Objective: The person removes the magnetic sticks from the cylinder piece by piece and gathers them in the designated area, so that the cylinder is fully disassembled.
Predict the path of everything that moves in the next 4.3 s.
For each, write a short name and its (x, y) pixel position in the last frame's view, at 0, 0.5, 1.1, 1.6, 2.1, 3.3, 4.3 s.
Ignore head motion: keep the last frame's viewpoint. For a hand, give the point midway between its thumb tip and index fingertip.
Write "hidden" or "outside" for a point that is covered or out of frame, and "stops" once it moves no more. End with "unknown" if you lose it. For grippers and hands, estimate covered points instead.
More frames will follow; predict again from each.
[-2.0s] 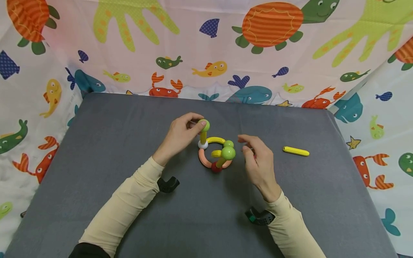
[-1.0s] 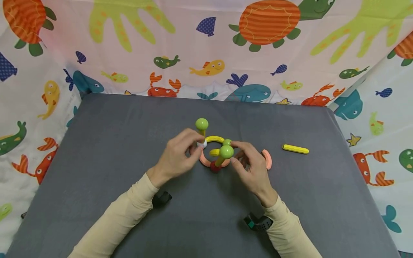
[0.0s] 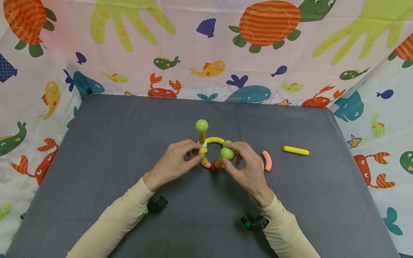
yellow curved magnetic stick: (203, 155) (156, 151) (152, 156) stops
green magnetic ball: (226, 153) (226, 152) (226, 152) (226, 151) (223, 152) (239, 125) (234, 128)
left hand: (203, 154) (160, 145) (155, 147) (212, 157) (221, 162) (224, 162) (210, 155)
right hand: (225, 153) (224, 152) (224, 152) (223, 152) (222, 153) (238, 124) (236, 141)

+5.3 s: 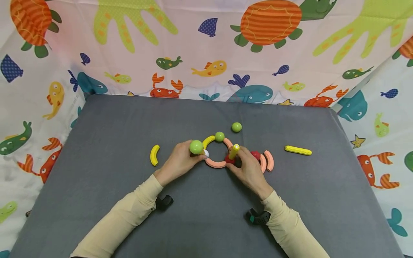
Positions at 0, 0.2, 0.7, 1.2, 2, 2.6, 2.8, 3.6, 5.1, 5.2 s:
green magnetic ball: (196, 147) (202, 146) (205, 145) (205, 147) (205, 150) (213, 139) (237, 115) (226, 128) stops
yellow straight magnetic stick: (234, 152) (233, 147) (233, 145) (233, 146) (231, 146) (231, 146) (231, 146) (231, 146) (231, 160) (231, 160)
yellow curved magnetic stick: (208, 140) (205, 139) hidden hidden (199, 145) (200, 145) (199, 145) (199, 145) (209, 145) (209, 145)
green magnetic ball: (219, 136) (212, 136) (210, 136) (208, 136) (205, 139) (205, 139) (205, 139) (205, 139) (221, 143) (221, 143)
red magnetic ball: (230, 160) (229, 155) (228, 153) (227, 154) hidden hidden (227, 155) (227, 155) (225, 167) (225, 167)
pink curved magnetic stick: (228, 143) (223, 141) (222, 140) (221, 140) (218, 142) (218, 142) (218, 142) (218, 142) (229, 150) (229, 150)
left hand: (205, 154) (207, 159) (208, 159) (209, 160) (208, 161) (209, 163) (209, 163) (209, 163) (205, 157) (206, 157)
right hand: (228, 159) (229, 155) (230, 154) (234, 147) (202, 150) (211, 137) (232, 116) (226, 127) (226, 165) (226, 165)

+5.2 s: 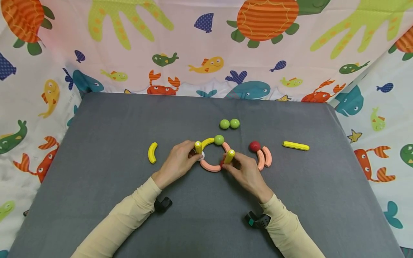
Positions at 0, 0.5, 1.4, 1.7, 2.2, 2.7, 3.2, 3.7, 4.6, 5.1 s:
yellow straight magnetic stick: (229, 157) (231, 155) (291, 152) (291, 152) (294, 153) stops
yellow straight magnetic stick: (198, 147) (199, 147) (197, 146) (197, 146) (197, 148) (201, 155) (221, 161) (222, 161) (225, 150) (245, 145)
yellow curved magnetic stick: (206, 142) (207, 142) (207, 141) (207, 141) (207, 142) (201, 143) (208, 166) (202, 163) (208, 166) (209, 165)
white magnetic ball: (202, 155) (202, 155) (197, 156) (198, 156) (200, 155) (201, 162) (215, 166) (215, 166) (218, 157) (221, 155)
green magnetic ball: (219, 140) (219, 140) (217, 140) (217, 140) (218, 140) (211, 138) (196, 146) (198, 148) (195, 159) (195, 159)
red magnetic ball: (223, 164) (223, 166) (224, 165) (224, 165) (223, 164) (222, 151) (220, 139) (221, 140) (205, 137) (205, 137)
pink curved magnetic stick: (210, 168) (210, 168) (208, 168) (208, 168) (209, 168) (216, 167) (221, 157) (226, 148) (216, 143) (217, 142)
pink curved magnetic stick: (226, 147) (227, 147) (227, 151) (227, 151) (227, 149) (223, 143) (207, 138) (207, 138) (195, 142) (196, 142)
left hand: (204, 154) (203, 154) (202, 153) (202, 153) (202, 155) (203, 162) (210, 167) (202, 148) (200, 160) (200, 160)
right hand: (224, 162) (227, 160) (300, 151) (300, 151) (231, 162) (223, 159) (222, 151) (220, 163) (222, 155) (245, 148)

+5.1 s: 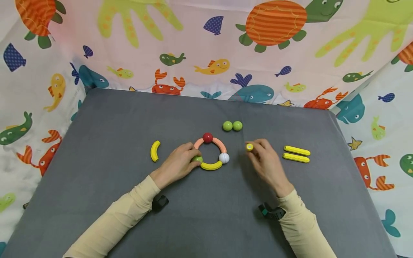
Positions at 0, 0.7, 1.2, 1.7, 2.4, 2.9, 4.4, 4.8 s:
yellow straight magnetic stick: (250, 148) (296, 165) (301, 163) stops
yellow curved magnetic stick: (211, 166) (211, 166) (211, 166) (206, 166) (206, 166) (212, 170) (227, 168) (213, 177)
white magnetic ball: (224, 158) (224, 158) (224, 158) (224, 158) (224, 158) (230, 152) (227, 151) (229, 170)
green magnetic ball: (198, 159) (198, 159) (199, 158) (201, 161) (201, 161) (199, 158) (207, 171) (204, 162)
red magnetic ball: (208, 138) (208, 138) (208, 138) (208, 138) (208, 138) (209, 137) (202, 145) (222, 144)
pink curved magnetic stick: (219, 144) (219, 144) (219, 144) (219, 144) (219, 144) (223, 142) (216, 142) (230, 153)
pink curved magnetic stick: (198, 143) (198, 143) (198, 143) (198, 143) (198, 143) (199, 142) (198, 151) (209, 147)
left hand: (203, 161) (204, 160) (204, 160) (205, 162) (206, 161) (204, 158) (209, 169) (206, 160)
right hand: (248, 150) (305, 166) (266, 154) (209, 165) (209, 166) (214, 170) (228, 151) (227, 168)

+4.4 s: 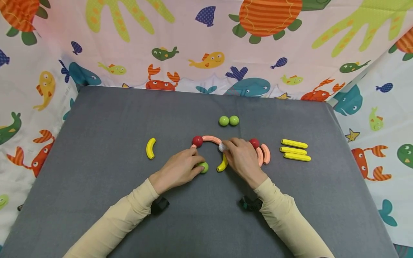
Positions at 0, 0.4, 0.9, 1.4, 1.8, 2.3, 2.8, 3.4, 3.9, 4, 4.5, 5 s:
yellow curved magnetic stick: (223, 164) (209, 174) (199, 172) (206, 173) (206, 173) hidden hidden hidden (142, 150) stops
white magnetic ball: (222, 147) (224, 166) (212, 171) (211, 171) (212, 171) (215, 170) (216, 169) (216, 168) (220, 165) (221, 165) (228, 155) (224, 150)
green magnetic ball: (204, 168) (200, 159) (205, 149) (204, 148) (203, 148) (202, 149) (203, 148) (203, 148) (195, 158) (195, 158) (211, 174) (226, 176)
red magnetic ball: (197, 141) (218, 140) (230, 153) (230, 152) (230, 151) (228, 148) (229, 147) (230, 147) (213, 139) (213, 139) (203, 148) hidden
pink curved magnetic stick: (212, 138) (226, 149) (231, 159) (231, 159) (231, 158) (231, 155) (232, 155) (232, 154) (221, 147) (222, 147) (217, 145) (214, 149)
pink curved magnetic stick: (194, 148) (205, 144) (218, 144) (218, 145) (217, 144) (215, 142) (216, 142) (217, 141) (202, 142) (202, 142) (202, 166) (212, 178)
left hand: (206, 166) (202, 156) (205, 154) (206, 176) (206, 173) (202, 169) (163, 154) (158, 155) (197, 152) (199, 151) (204, 170) (211, 166)
right hand: (225, 146) (224, 164) (215, 173) (212, 171) (212, 170) (216, 169) (217, 168) (217, 168) (222, 164) (221, 164) (227, 155) (222, 151)

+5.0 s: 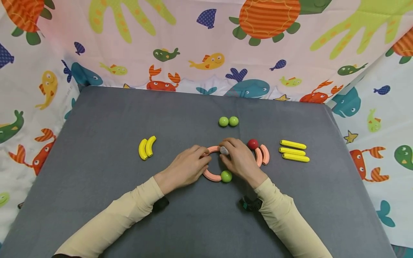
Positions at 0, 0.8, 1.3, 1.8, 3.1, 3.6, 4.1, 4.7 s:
white magnetic ball: (224, 150) (224, 148) (214, 126) (212, 122) stops
green magnetic ball: (226, 176) (225, 177) (225, 177) (225, 177) hidden hidden (225, 130) (222, 131)
pink curved magnetic stick: (214, 149) (211, 150) (210, 150) (209, 150) (205, 147) stops
left hand: (211, 165) (207, 167) (207, 167) (206, 168) (208, 175) (209, 175) (209, 175) (206, 173)
right hand: (221, 151) (222, 147) (214, 125) (214, 123) (215, 176) (219, 169) (222, 131) (223, 135)

